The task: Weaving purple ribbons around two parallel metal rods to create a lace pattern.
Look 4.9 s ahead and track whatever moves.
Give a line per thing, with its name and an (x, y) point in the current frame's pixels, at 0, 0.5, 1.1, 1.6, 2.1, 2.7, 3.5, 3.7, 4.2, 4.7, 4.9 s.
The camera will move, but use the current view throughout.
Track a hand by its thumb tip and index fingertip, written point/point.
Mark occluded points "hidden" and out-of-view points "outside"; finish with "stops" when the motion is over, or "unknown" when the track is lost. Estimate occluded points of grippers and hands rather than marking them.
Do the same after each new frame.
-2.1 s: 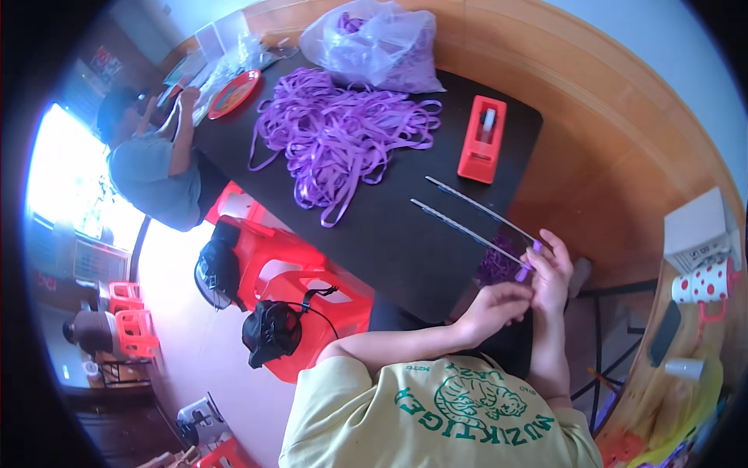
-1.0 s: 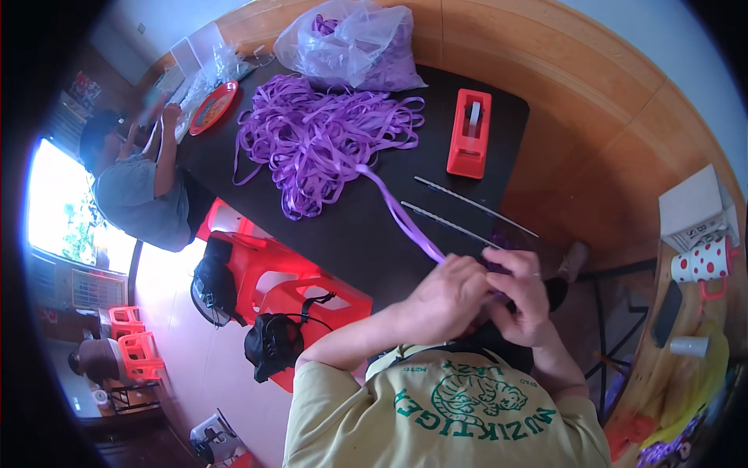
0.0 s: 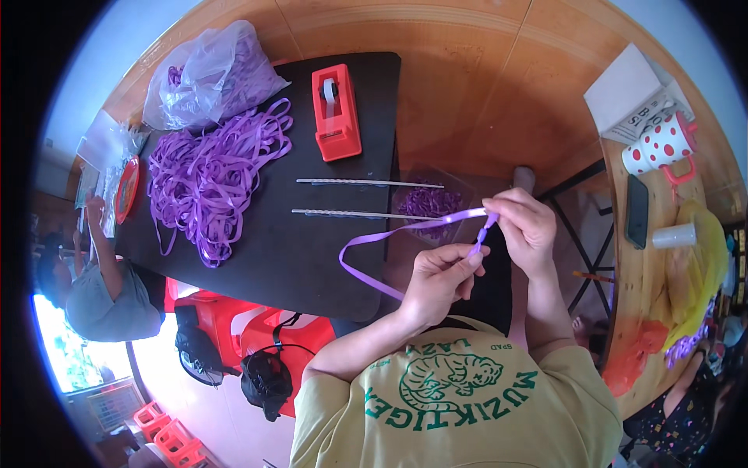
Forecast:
purple ribbon: (409, 230) (436, 198) (436, 203) (437, 212) (438, 211) (437, 204) (434, 200) (435, 199) (433, 200) (434, 206) (433, 217)
left hand: (476, 257)/(487, 252) (437, 217)/(441, 218) (438, 221)/(434, 211) (436, 223)/(440, 222) (436, 238)/(445, 235) (430, 238)/(444, 245) (456, 297)/(466, 293) (430, 239)/(432, 225) (433, 189)/(438, 176) (432, 227)/(438, 226) (433, 248)/(438, 250)
right hand: (498, 213)/(489, 206) (441, 176)/(432, 169) (433, 255)/(423, 252) (427, 289)/(419, 295) (457, 232)/(457, 222) (438, 234)/(435, 220) (430, 170)/(432, 174) (430, 171)/(434, 175) (436, 175)/(434, 173) (446, 224)/(446, 223) (454, 233)/(452, 221)

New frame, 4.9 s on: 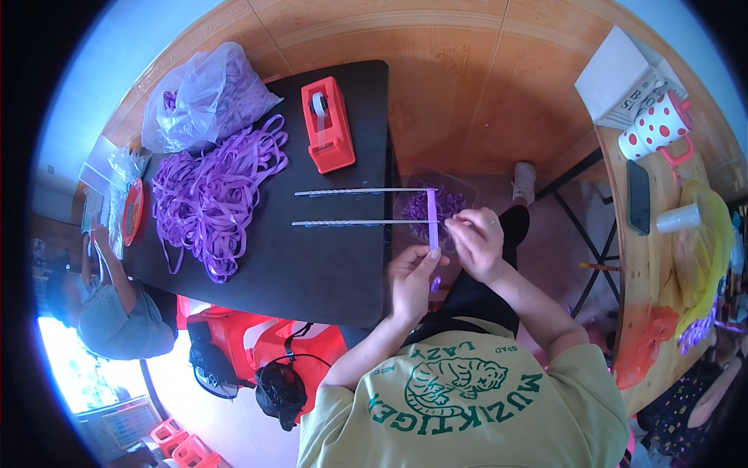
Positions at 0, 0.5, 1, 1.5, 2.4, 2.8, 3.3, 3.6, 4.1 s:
purple ribbon: (432, 220) (433, 214) (435, 219) (434, 194) (432, 196) (432, 206) stops
left hand: (435, 251)/(439, 253) (433, 255)/(437, 257) (422, 261)/(436, 264) (419, 205)/(413, 190) (428, 194)/(423, 173) (430, 201)/(435, 192) (431, 229)/(439, 227) stops
right hand: (454, 234)/(451, 222) (439, 247)/(435, 237) (435, 200)/(428, 200) (425, 162)/(431, 165) (425, 165)/(427, 172) (434, 198)/(430, 200) (448, 240)/(445, 233) (444, 234)/(448, 227) (439, 224)/(440, 220)

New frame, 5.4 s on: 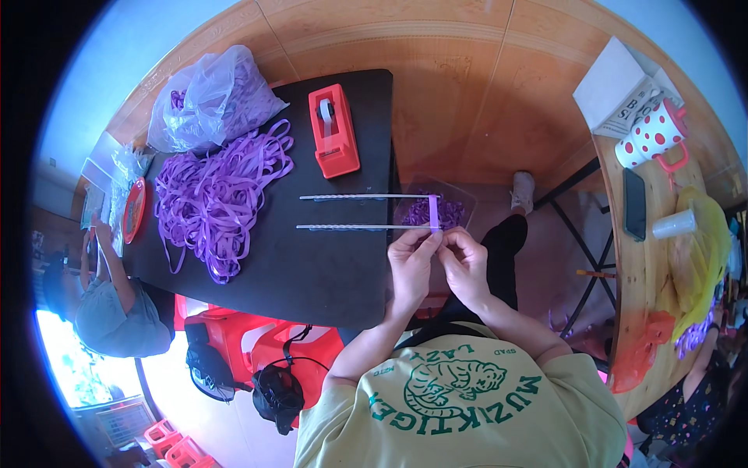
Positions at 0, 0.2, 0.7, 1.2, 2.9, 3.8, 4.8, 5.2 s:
left hand: (436, 235)/(438, 228) (436, 234)/(438, 229) (435, 237)/(436, 232) (433, 233)/(436, 231) (403, 215)/(425, 229) (423, 209)/(427, 220) (427, 225)/(433, 225) (431, 224)/(434, 219)
right hand: (439, 245)/(440, 247) (441, 248)/(441, 247) (456, 254)/(456, 245) (444, 180)/(440, 176) (446, 204)/(453, 212) (439, 211)/(446, 217) (428, 215)/(425, 214) (420, 188)/(412, 186)

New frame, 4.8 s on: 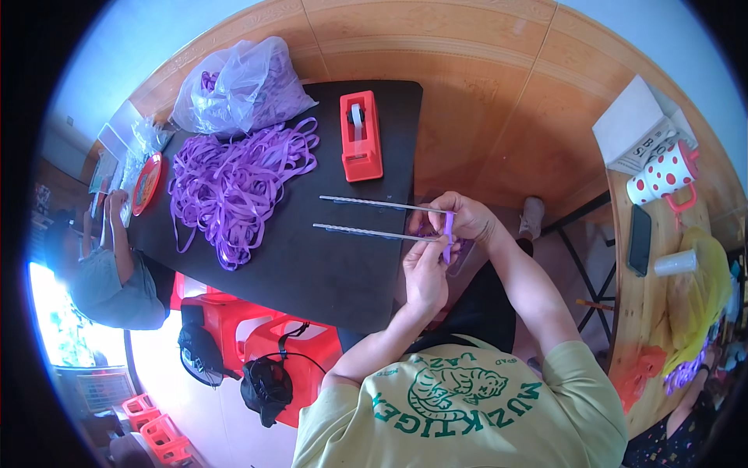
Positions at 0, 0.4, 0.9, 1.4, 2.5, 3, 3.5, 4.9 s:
purple ribbon: (449, 233) (451, 234) (453, 239) (451, 239) (452, 232) (444, 236) (503, 218) hidden
left hand: (441, 239)/(446, 239) (445, 239)/(449, 234) (447, 238)/(451, 236) (446, 237)/(450, 235) (442, 237)/(447, 241) (460, 282)/(469, 283) (389, 323)/(392, 318) (472, 320)/(476, 325)
right hand: (444, 229)/(441, 229) (438, 202)/(431, 200) (443, 222)/(439, 225) (448, 227)/(451, 227) (429, 229)/(419, 232) (451, 220)/(449, 198) (504, 205)/(508, 192) (487, 322)/(464, 289)

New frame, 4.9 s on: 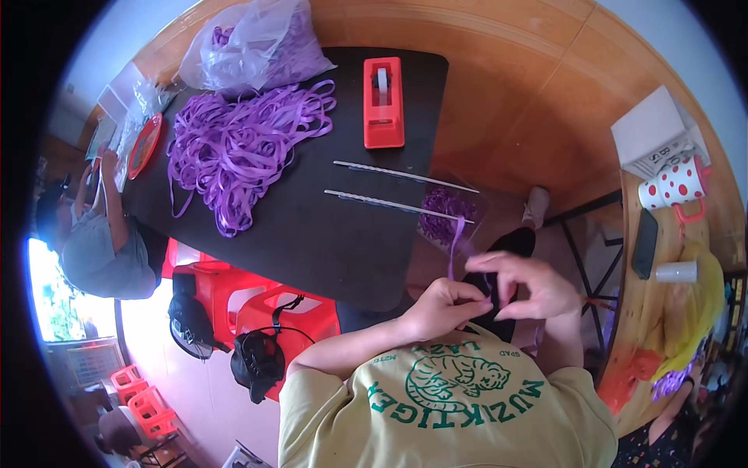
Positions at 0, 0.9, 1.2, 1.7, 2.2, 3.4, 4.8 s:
purple ribbon: (457, 248) (499, 268) (475, 204) (462, 207) (461, 220) (467, 246) (470, 193)
left hand: (486, 305)/(489, 310) (496, 270)/(501, 274) (471, 228)/(477, 223) (459, 223)/(461, 208) (460, 235)/(470, 236) (442, 226)/(449, 216) (473, 177)/(471, 179)
right hand: (500, 308)/(482, 271) (522, 251)/(518, 246) (490, 185)/(483, 178) (463, 215)/(460, 209) (476, 227)/(468, 217) (470, 259)/(457, 270) (491, 189)/(488, 183)

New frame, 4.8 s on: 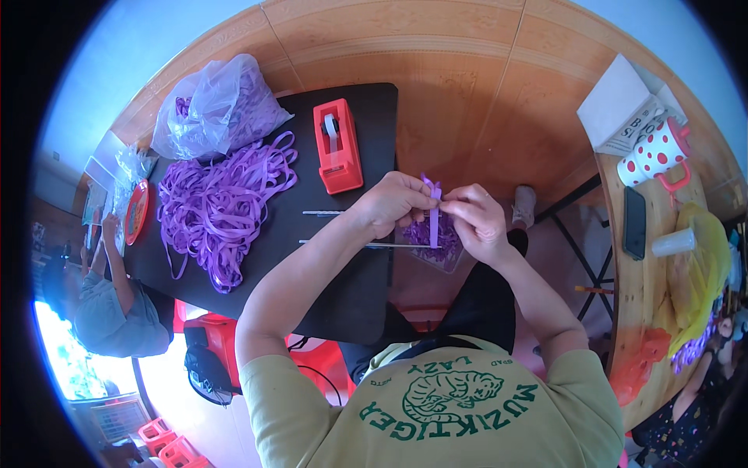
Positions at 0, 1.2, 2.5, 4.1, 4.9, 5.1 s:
purple ribbon: (434, 218) (434, 220) (434, 241) (434, 215) (434, 219) (433, 226)
left hand: (434, 201)/(433, 204) (437, 195)/(431, 201) (435, 259)/(443, 258) (441, 283)/(445, 276) (431, 223)/(414, 194) (428, 221)/(414, 196)
right hand: (455, 209)/(448, 205) (436, 215)/(429, 210) (437, 297)/(431, 295) (427, 194)/(436, 196) (419, 190)/(426, 196) (419, 198)/(421, 204)

